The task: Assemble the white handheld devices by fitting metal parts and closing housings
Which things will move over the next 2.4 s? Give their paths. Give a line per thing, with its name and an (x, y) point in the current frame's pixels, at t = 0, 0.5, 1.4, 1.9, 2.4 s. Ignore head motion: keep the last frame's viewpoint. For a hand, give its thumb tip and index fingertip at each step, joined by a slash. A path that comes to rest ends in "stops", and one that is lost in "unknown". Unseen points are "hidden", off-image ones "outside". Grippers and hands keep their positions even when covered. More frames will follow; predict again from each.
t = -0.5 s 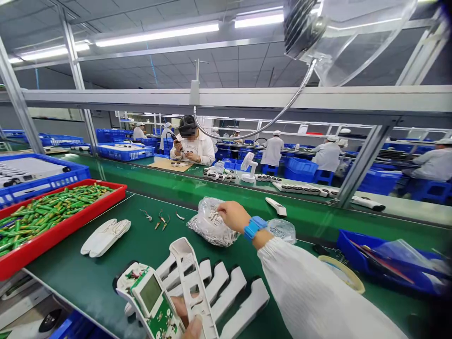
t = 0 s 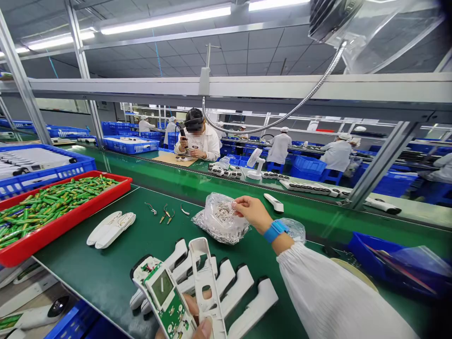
white thermometer body with circuit board: hidden (210, 327) outside outside outside
small white plastic button piece: (234, 204) outside outside outside outside
right hand: (232, 203)/(231, 204) outside outside outside outside

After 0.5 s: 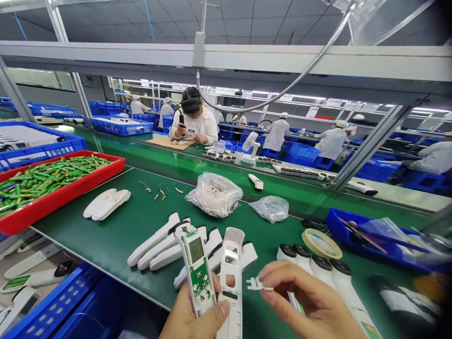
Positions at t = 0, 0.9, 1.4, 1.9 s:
white thermometer body with circuit board: (197, 271) (236, 289) (229, 286) (227, 288)
white thermometer front cover: (231, 282) (274, 324) (270, 321) (266, 319)
small white plastic button piece: (257, 284) outside (272, 331) (269, 318)
left hand: (235, 303)/(223, 292) outside/(257, 325) (264, 323)/(251, 316) (262, 322)/(249, 314)
right hand: (265, 287)/(265, 289) outside outside/(297, 330) (274, 326)/(275, 312)

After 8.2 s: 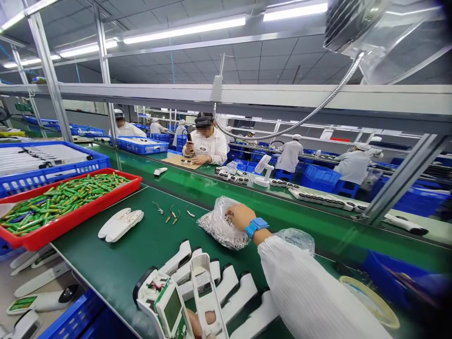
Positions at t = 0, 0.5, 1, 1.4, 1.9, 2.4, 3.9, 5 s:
white thermometer body with circuit board: hidden hidden (217, 338) outside outside outside outside hidden
small white plastic button piece: hidden (246, 219) outside outside outside outside hidden hidden
right hand: (227, 216)/(229, 214) (250, 217)/(248, 216) outside/(290, 338) outside outside outside outside unknown

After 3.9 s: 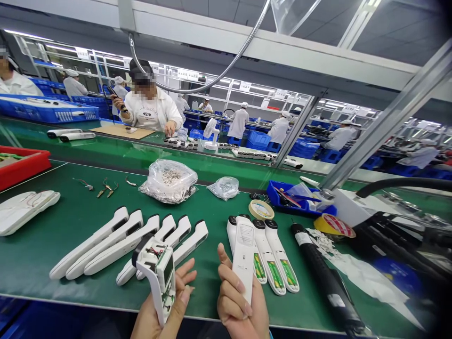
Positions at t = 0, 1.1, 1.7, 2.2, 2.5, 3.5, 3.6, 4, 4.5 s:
white thermometer body with circuit board: (160, 279) hidden outside outside outside (254, 285) (239, 276) (210, 261) (236, 282)
white thermometer front cover: (244, 264) (347, 301) outside outside outside (256, 291) (243, 282) (216, 263) (241, 289)
right hand: (237, 259)/(221, 246) (341, 291)/(319, 282) outside outside outside (278, 284)/(257, 266) unknown

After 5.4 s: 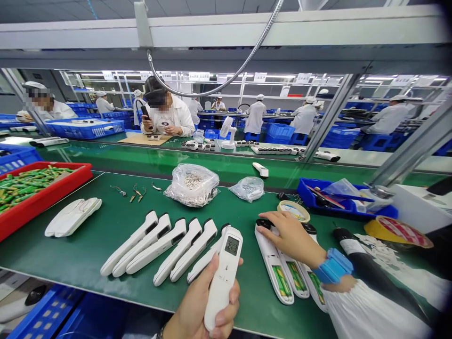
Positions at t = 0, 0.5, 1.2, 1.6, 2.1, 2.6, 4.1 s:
white thermometer body with circuit board: (223, 281) (225, 279) (240, 242) stops
white thermometer body with circuit board: (273, 261) (276, 256) (292, 292) (247, 260) (236, 264) (233, 264) (248, 215)
white thermometer front cover: hidden hidden hidden (257, 264) (246, 268) (259, 282) (259, 216)
left hand: (217, 253)/(242, 263) (225, 253)/(243, 274) (259, 282)/(250, 247) (267, 297)/(253, 257) (255, 312)/(256, 267) (267, 312)/(262, 273) (240, 204)/(244, 243)
right hand: (259, 227)/(257, 218) (270, 224)/(270, 212) (292, 255)/(297, 230) (287, 267)/(292, 238) (243, 316)/(236, 275) (269, 332)/(260, 290) (251, 218)/(242, 236)

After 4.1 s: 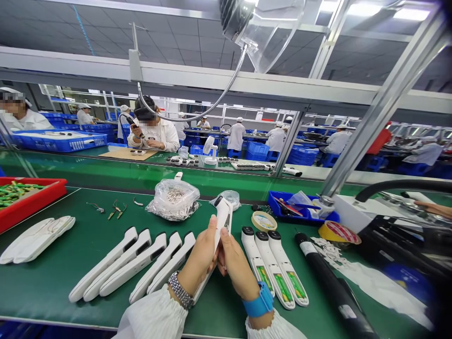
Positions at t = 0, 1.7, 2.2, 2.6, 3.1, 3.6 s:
white thermometer body with circuit board: (221, 224) hidden hidden hidden (174, 271) (176, 272)
white thermometer front cover: (230, 224) hidden hidden hidden (199, 279) (202, 282)
small white plastic button piece: hidden hidden (177, 188) (186, 240) (201, 279) (205, 279)
right hand: (223, 226)/(217, 244) (178, 197)/(171, 198) (173, 188)/(176, 190) (186, 231)/(191, 234) (206, 272)/(203, 272) (210, 271)/(207, 271)

